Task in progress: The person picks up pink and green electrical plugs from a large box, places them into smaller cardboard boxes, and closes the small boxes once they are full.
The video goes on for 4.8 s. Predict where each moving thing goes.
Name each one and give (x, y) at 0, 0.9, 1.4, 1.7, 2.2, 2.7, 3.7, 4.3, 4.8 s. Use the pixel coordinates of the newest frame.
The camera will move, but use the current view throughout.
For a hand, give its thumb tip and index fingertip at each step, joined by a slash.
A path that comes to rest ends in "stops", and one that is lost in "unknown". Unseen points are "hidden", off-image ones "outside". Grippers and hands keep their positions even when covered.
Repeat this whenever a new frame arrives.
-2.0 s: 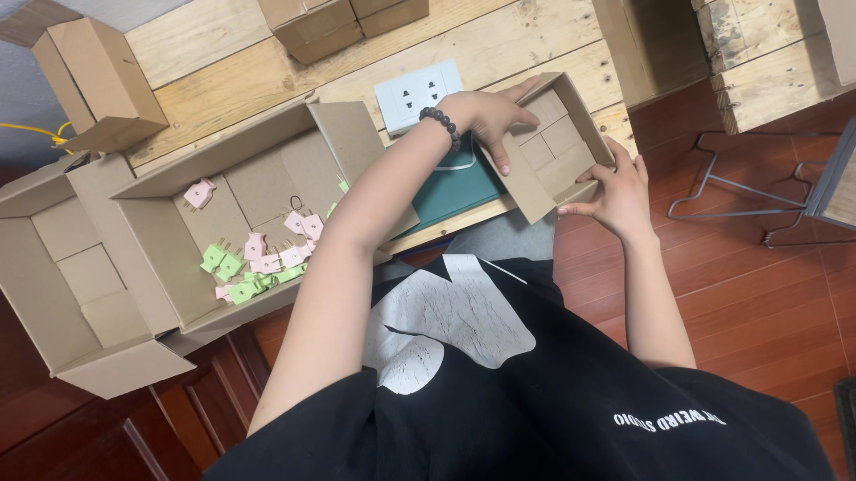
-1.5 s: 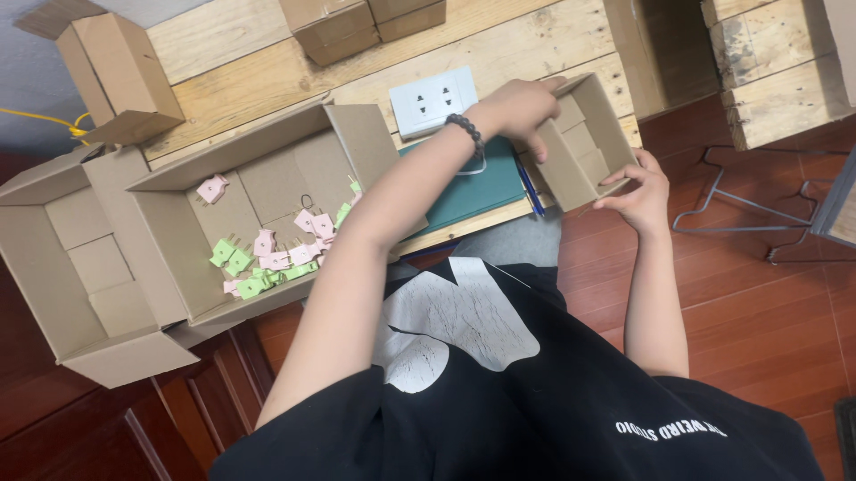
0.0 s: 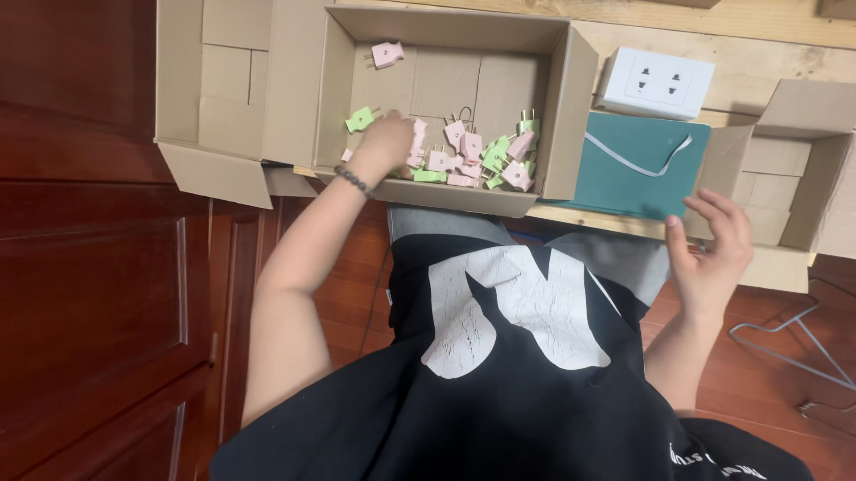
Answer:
green two-pin plug: hidden hidden (387, 140) (391, 135) (409, 130) (585, 193) (645, 208) (636, 223) (642, 216)
left hand: (412, 179)/(407, 136) (425, 97)/(442, 65) (377, 171)/(370, 128) (391, 163)/(376, 128) (398, 138)/(387, 137) (551, 183)/(564, 175) (628, 240)/(654, 183) (618, 234)/(635, 198) (624, 233)/(649, 190)
right hand: (674, 214)/(687, 202) (663, 219)/(669, 210) (630, 212)/(637, 197) (630, 222)/(639, 208) (634, 227)/(643, 212) (590, 222)/(629, 168) (621, 223)/(672, 183) (645, 237)/(657, 215) (654, 233)/(670, 203)

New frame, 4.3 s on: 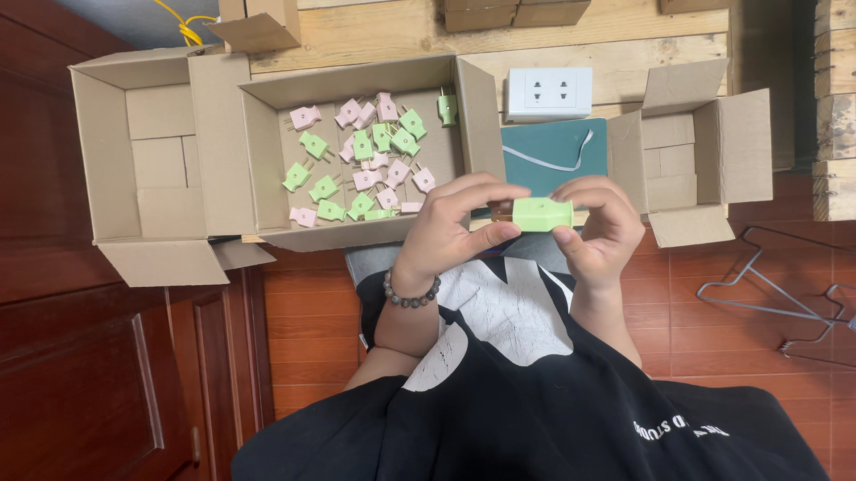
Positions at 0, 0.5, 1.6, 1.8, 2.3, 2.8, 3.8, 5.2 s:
green two-pin plug: (542, 214) (545, 207) (550, 209) (549, 207) (554, 220) (556, 220) (560, 207) (551, 221)
left hand: (520, 227)/(527, 192) (529, 225)/(535, 183) (536, 227)/(536, 188) (533, 219)/(539, 188) (560, 237)/(559, 195) (561, 237)/(562, 192) (543, 223)/(549, 180) (538, 237)/(537, 175)
right hand: (552, 225)/(559, 202) (558, 219)/(564, 189) (568, 222)/(570, 194) (564, 222)/(577, 192) (565, 211)/(542, 188) (568, 203)/(546, 186) (561, 231)/(588, 192) (551, 242)/(578, 203)

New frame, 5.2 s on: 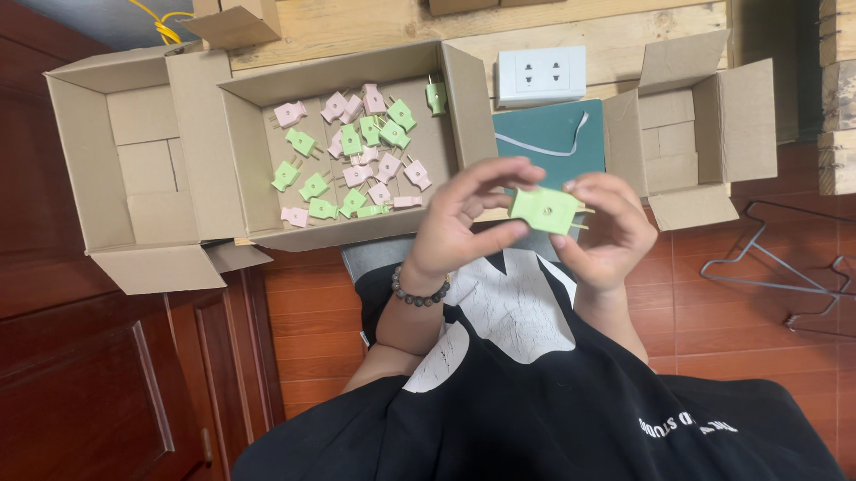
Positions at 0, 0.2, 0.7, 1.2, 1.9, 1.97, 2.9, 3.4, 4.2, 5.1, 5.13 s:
green two-pin plug: (546, 210) (541, 215) (550, 206) (558, 217) (545, 225) (545, 229) (549, 215) (525, 194) (532, 217) (494, 165) (491, 164)
left hand: (532, 229)/(528, 164) (545, 240)/(553, 188) (550, 231)/(551, 182) (538, 221)/(565, 185) (541, 254)/(531, 201) (539, 253)/(528, 213) (540, 226)/(542, 197) (535, 209)/(543, 177) (534, 218)/(530, 196) (507, 188)/(495, 145) (503, 187)/(489, 145)
right hand: (547, 232)/(574, 190) (545, 236)/(571, 195) (554, 230)/(571, 178) (545, 232)/(570, 197) (554, 240)/(557, 216) (554, 243)/(555, 227) (567, 217)/(556, 189) (554, 239)/(590, 163) (547, 228)/(535, 179) (532, 120)/(559, 63) (528, 118)/(557, 53)

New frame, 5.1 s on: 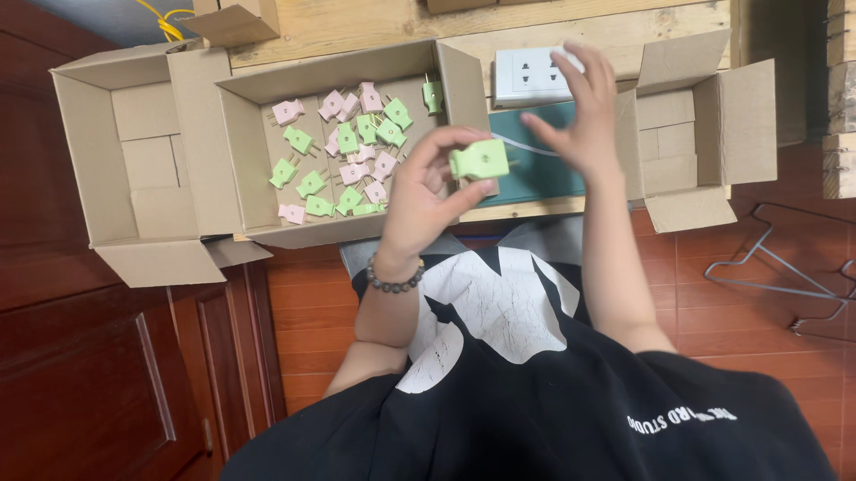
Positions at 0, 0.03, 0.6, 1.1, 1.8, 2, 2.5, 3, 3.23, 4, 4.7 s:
green two-pin plug: (480, 160) (477, 159) (509, 73) hidden hidden hidden hidden hidden hidden (518, 103) (695, 102)
left hand: (493, 183)/(481, 141) (489, 182)/(475, 140) (503, 89)/(506, 56) (511, 64)/(523, 63) (516, 84)/(519, 62) (526, 78)/(528, 51) (546, 63)/(556, 66) (558, 67)/(568, 73) (554, 64)/(559, 65) (511, 124)/(522, 89) (484, 195)/(491, 180)
right hand: (524, 116)/(551, 59) (522, 115)/(550, 49) (516, 107)/(530, 40) (523, 84)/(547, 40) (514, 92)/(565, 48) (515, 93)/(567, 49) (517, 93)/(567, 51) (537, 82)/(578, 50) (535, 106)/(569, 56) (540, 108)/(554, 73) (687, 119)/(691, 102)

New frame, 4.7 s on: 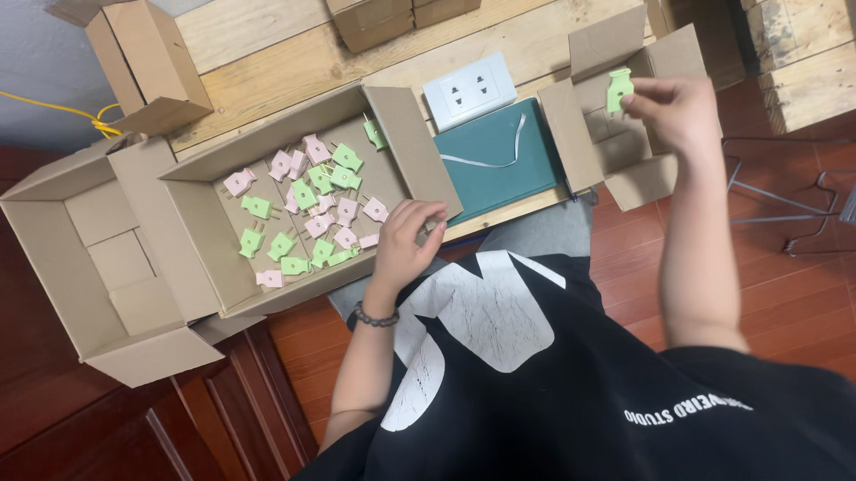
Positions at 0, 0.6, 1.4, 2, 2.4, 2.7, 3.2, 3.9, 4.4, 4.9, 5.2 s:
green two-pin plug: (619, 91) (582, 96) (568, 110) stops
green two-pin plug: (345, 178) (345, 178) (345, 178) (346, 181) (449, 244) (481, 252) (479, 240) (481, 249) (474, 246) (473, 243) (471, 240)
left hand: (444, 224)/(447, 208) (443, 219)/(447, 213) (282, 195)/(289, 186) (330, 182)/(336, 168) (446, 275)/(430, 238) (471, 280)/(460, 246) (468, 258)/(461, 227) (468, 286)/(451, 247) (463, 275)/(445, 238) (460, 274)/(446, 240) (453, 257)/(450, 244)
right hand: (621, 100)/(621, 82) (586, 102)/(592, 101) (558, 177)/(555, 181) (532, 221)/(528, 222) (470, 253)/(474, 207) (492, 262)/(500, 233) (486, 263)/(498, 236) (495, 267)/(497, 227) (487, 263)/(489, 228) (489, 258)/(490, 227) (482, 246)/(488, 235)

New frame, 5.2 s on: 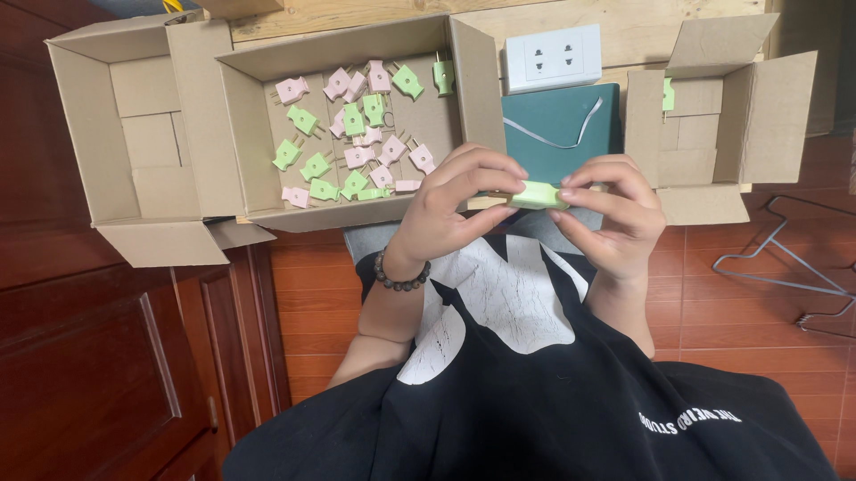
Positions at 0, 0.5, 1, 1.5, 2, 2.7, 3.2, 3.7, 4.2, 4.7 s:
left hand: (520, 206)/(528, 187) (535, 216)/(537, 180) (540, 220)/(545, 187) (535, 209)/(534, 178) (541, 218)/(548, 181) (522, 230)/(514, 181) (522, 198)/(527, 157) (517, 219)/(504, 158) (518, 203)/(512, 158) (549, 226)/(546, 190)
right hand: (548, 206)/(561, 194) (544, 205)/(556, 175) (537, 210)/(552, 180) (544, 210)/(572, 151) (532, 225)/(558, 180) (546, 236)/(557, 196) (526, 229)/(550, 199) (549, 228)/(560, 193) (542, 211)/(569, 176) (516, 216)/(533, 172)

